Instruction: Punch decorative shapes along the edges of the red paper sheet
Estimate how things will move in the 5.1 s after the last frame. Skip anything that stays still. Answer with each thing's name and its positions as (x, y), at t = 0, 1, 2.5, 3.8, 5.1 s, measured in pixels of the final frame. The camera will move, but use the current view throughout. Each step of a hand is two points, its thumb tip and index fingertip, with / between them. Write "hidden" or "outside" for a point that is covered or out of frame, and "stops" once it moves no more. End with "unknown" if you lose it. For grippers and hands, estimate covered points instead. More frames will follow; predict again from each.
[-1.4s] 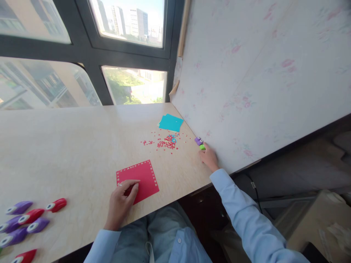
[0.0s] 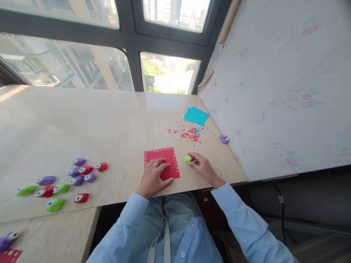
green craft punch: (188, 159) (175, 170) (172, 178) (168, 176) (169, 175)
left hand: (171, 177)/(169, 165) (172, 177)/(169, 165) (170, 172)/(169, 165) (167, 171)/(168, 165) (167, 170)/(168, 165)
right hand: (189, 162)/(187, 155) (184, 169)/(178, 166) (181, 179)/(177, 172) (176, 175)/(186, 175) (181, 175)/(183, 171)

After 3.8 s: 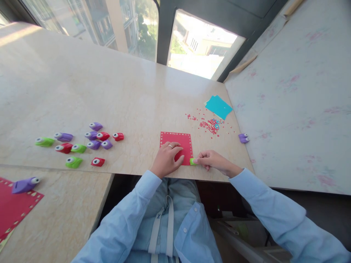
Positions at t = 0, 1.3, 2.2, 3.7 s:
green craft punch: (193, 161) (193, 161) (193, 159) (214, 143)
left hand: (182, 156)/(183, 150) (182, 155)/(183, 150) (179, 152)/(182, 152) (179, 149)/(180, 149)
right hand: (193, 162)/(200, 164) (194, 163)/(198, 160) (193, 163)/(190, 158) (218, 145)/(214, 141)

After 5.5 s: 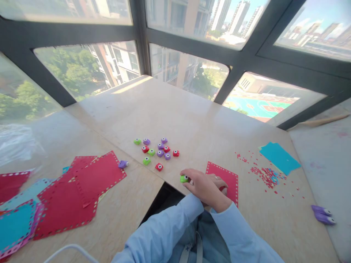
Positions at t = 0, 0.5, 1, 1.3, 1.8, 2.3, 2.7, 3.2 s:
red paper sheet: (223, 184) (223, 184) (223, 184) (222, 183) (223, 182) (232, 192) (227, 195) (229, 198)
green craft punch: (184, 179) (174, 162) (174, 158) stops
right hand: (184, 181)/(181, 176) (177, 166)/(172, 158) (215, 172)/(210, 171) (242, 202)/(237, 197) (243, 219)/(239, 207) (243, 211)/(242, 201) (247, 213)/(243, 203) (253, 215)/(246, 206)

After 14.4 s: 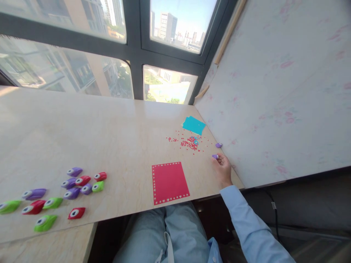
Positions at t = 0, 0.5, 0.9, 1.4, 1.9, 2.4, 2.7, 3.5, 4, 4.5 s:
purple craft punch: (216, 156) (218, 156) (216, 160) (191, 165) (186, 163) stops
right hand: (214, 158)/(217, 155) (216, 159)/(220, 154) (214, 163)/(216, 157) (192, 168)/(190, 162) (187, 165)/(184, 160) (187, 164)/(183, 159) (187, 166)/(183, 161) stops

